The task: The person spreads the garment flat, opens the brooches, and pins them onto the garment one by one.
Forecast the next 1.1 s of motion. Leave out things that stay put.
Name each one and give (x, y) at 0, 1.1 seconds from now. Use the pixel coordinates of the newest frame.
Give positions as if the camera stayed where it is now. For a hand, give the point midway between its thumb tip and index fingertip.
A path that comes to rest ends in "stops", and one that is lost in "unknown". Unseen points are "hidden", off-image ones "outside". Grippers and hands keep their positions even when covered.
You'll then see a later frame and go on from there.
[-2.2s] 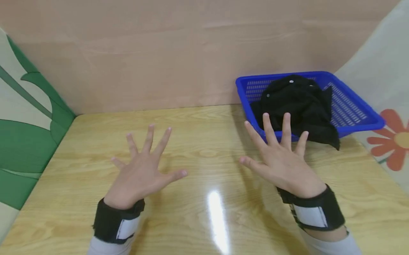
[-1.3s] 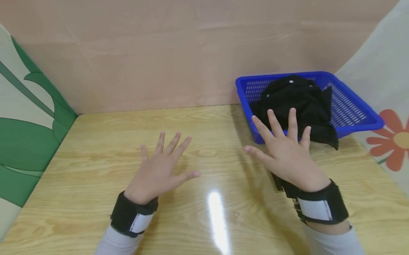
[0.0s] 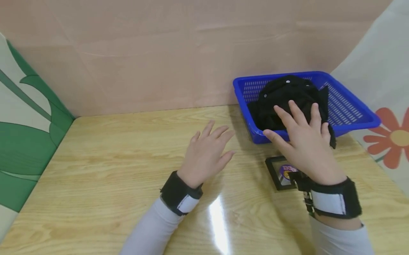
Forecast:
left hand: (245, 142) (279, 136)
right hand: (282, 118) (297, 113)

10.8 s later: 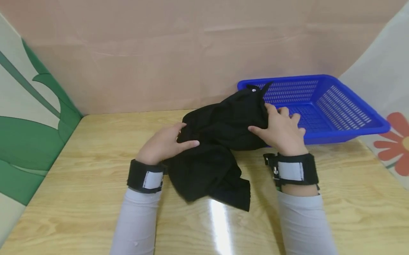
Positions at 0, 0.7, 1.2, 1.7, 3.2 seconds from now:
black button-up shirt: (216, 143) (219, 145) (215, 143) (202, 151) (194, 165)
left hand: (202, 133) (196, 145) (195, 139) (181, 125) (176, 143)
right hand: (266, 112) (267, 116) (268, 99) (246, 104) (239, 154)

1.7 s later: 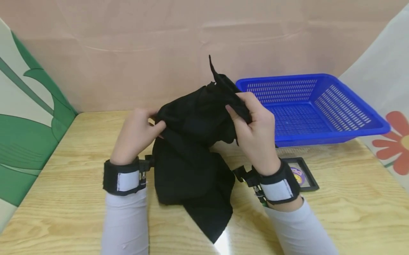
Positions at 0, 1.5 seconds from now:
black button-up shirt: (195, 150) (188, 164)
left hand: (174, 123) (170, 142)
right hand: (240, 101) (235, 153)

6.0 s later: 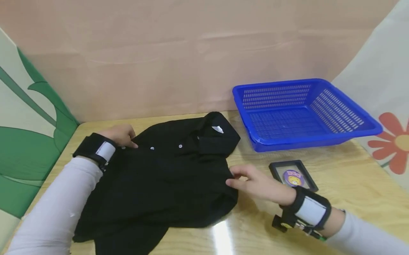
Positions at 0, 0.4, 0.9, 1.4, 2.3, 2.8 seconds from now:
black button-up shirt: (161, 181) (177, 165) (199, 182) (200, 182) (195, 188) (191, 171)
right hand: (241, 183) (286, 133) (299, 174) (245, 160) (230, 146) (224, 106)

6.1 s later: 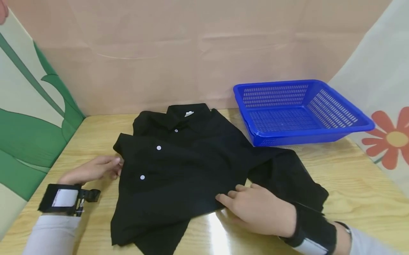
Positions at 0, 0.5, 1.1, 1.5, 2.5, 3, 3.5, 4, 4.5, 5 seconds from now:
black button-up shirt: (189, 172) (191, 174) (203, 176) (204, 175) (189, 174) (185, 178) (188, 179) (190, 177) (190, 177) hidden
left hand: (134, 168) (137, 168) (141, 163) (137, 168) (87, 133) unknown
right hand: (236, 210) (247, 200) (313, 190) (313, 190) (304, 173) (322, 183) (317, 210) (282, 162) (228, 124) unknown

